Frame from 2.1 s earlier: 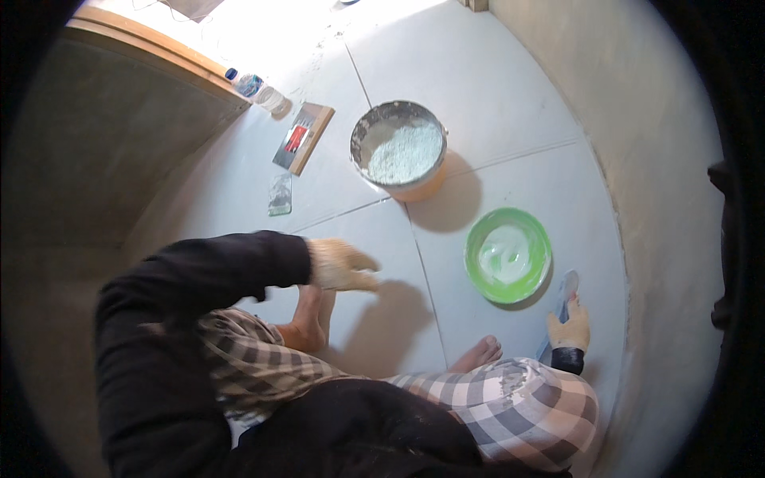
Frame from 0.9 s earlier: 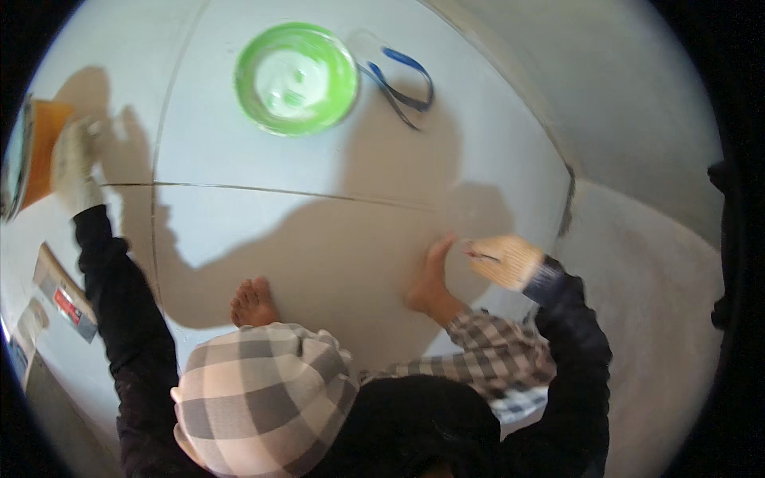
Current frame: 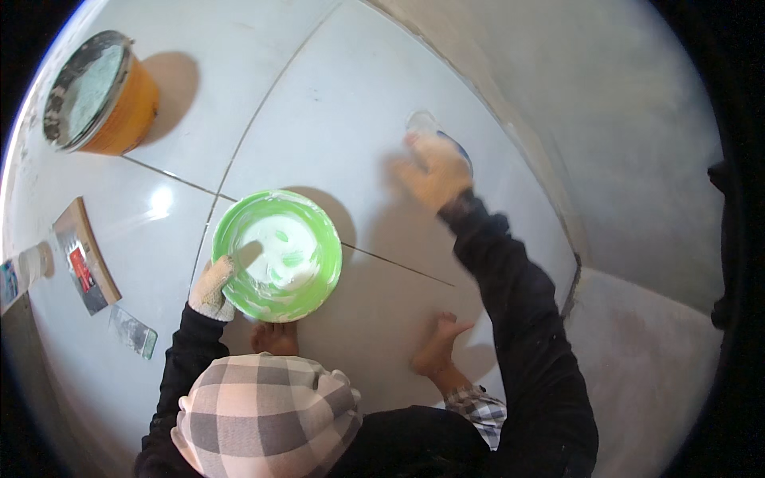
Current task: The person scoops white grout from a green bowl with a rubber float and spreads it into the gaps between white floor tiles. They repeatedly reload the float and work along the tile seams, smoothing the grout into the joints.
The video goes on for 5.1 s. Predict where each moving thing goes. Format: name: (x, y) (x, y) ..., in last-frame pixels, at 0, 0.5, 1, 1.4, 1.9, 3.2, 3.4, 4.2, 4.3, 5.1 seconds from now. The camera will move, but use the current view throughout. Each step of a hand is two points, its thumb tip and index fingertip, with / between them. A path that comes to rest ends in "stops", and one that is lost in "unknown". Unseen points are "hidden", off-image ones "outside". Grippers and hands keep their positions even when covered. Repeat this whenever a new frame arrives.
green bowl of white grout: (276, 256) (233, 241) (237, 227) (214, 212) (213, 186) (215, 190) (215, 190) (215, 190) (215, 190) (226, 176)
blue and white rubber flip-flop: (440, 143) (431, 173) (369, 210) (341, 205) (342, 211) (332, 231) (328, 244) (369, 210) (369, 206) (377, 150)
left hand: (227, 258)/(242, 242) (186, 266)/(196, 248) (213, 260)/(221, 244) (208, 263)/(207, 255) (191, 243)/(215, 240) (337, 295)/(292, 242) (338, 299)/(310, 267) (348, 237)/(350, 216) (344, 244)/(345, 229) (207, 206)/(186, 192)
right hand: (392, 172)/(407, 132) (416, 173)/(415, 130) (377, 183)/(338, 182) (377, 202)/(389, 155) (365, 218)/(375, 204) (381, 273)/(380, 258) (365, 280)/(363, 266) (385, 215)/(352, 189) (368, 211)/(350, 186) (393, 165)/(366, 133)

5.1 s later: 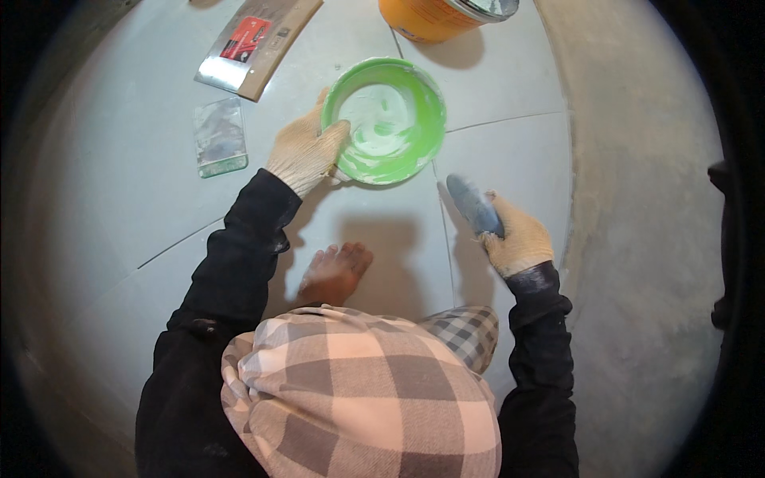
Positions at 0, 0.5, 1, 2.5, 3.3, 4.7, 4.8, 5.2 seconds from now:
green bowl of white grout: (382, 121) (383, 125) (382, 125) (378, 126) (385, 140) (398, 143) (397, 141) (392, 134)
blue and white rubber flip-flop: (480, 215) (471, 224) (483, 220) hidden (458, 252) (463, 151) (453, 180) (428, 197)
left hand: (346, 123)/(329, 92) (369, 223)/(340, 220) (350, 142)/(324, 123) (314, 105)/(353, 105) (369, 149)/(366, 126) (391, 161)/(375, 140) (383, 156)/(367, 131) (375, 166)/(364, 140)
right hand: (486, 236)/(489, 198) (456, 238)/(472, 217) (480, 219)/(485, 189) (370, 309)/(358, 285) (440, 244)/(447, 195) (434, 169)/(428, 129) (444, 180)/(438, 145) (403, 166)/(409, 128)

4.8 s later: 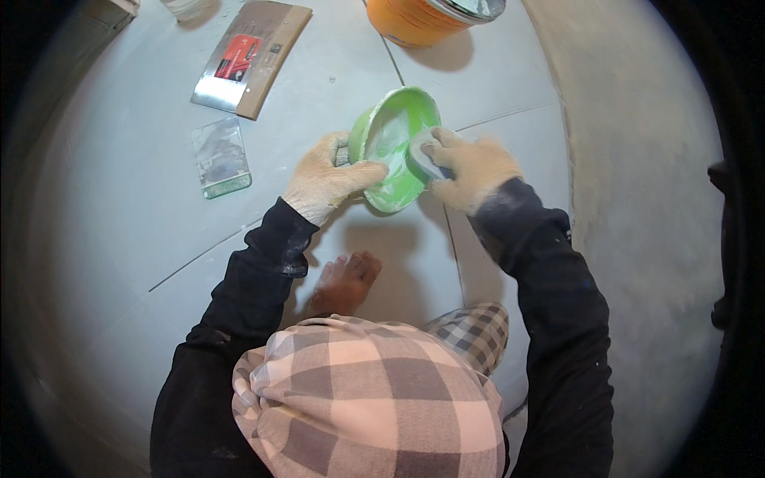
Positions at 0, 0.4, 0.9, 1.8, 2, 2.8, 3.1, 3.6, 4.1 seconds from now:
green bowl of white grout: (394, 148) (390, 142) (362, 123) (326, 105) stops
blue and white rubber flip-flop: (452, 182) (430, 201) (487, 238) (470, 254) (480, 208) (471, 233) (437, 222) (456, 176) (441, 195)
left hand: (382, 165)/(364, 141) (375, 175)/(363, 149) (349, 177)/(331, 131) (304, 149)/(303, 120) stops
right hand: (443, 183)/(435, 149) (402, 174)/(405, 134) (485, 179)/(442, 182) (437, 224)/(441, 197) (456, 165)/(455, 140) (436, 202)/(440, 180) (428, 166)/(432, 165) (447, 171)/(439, 146) (429, 177)/(433, 160)

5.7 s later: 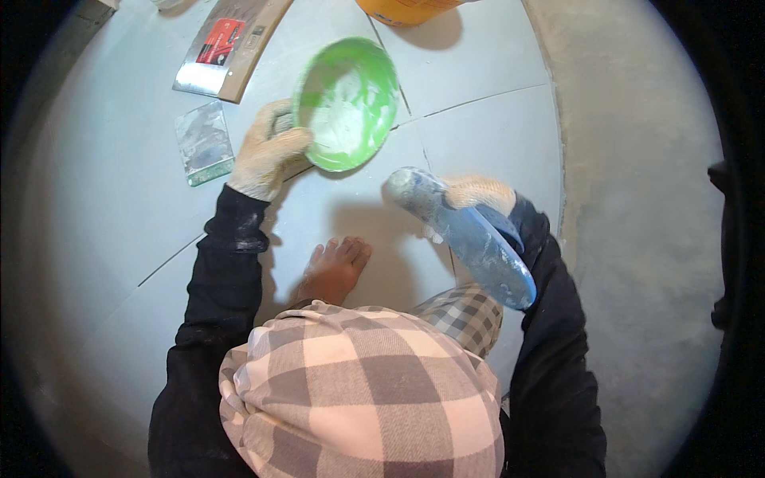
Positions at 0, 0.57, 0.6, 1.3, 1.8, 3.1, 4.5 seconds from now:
green bowl of white grout: (345, 104) (322, 94) stops
blue and white rubber flip-flop: (466, 235) (426, 211) (433, 222) (471, 239) (469, 259) (432, 231) (472, 265)
left hand: (308, 131)/(302, 104) (281, 127)/(287, 101) stops
right hand: (438, 191)/(412, 194) (413, 190)/(431, 163) (417, 200)/(432, 172) (440, 196)/(437, 185) (435, 222)/(440, 201) (433, 190)/(439, 178) (439, 230)/(442, 201)

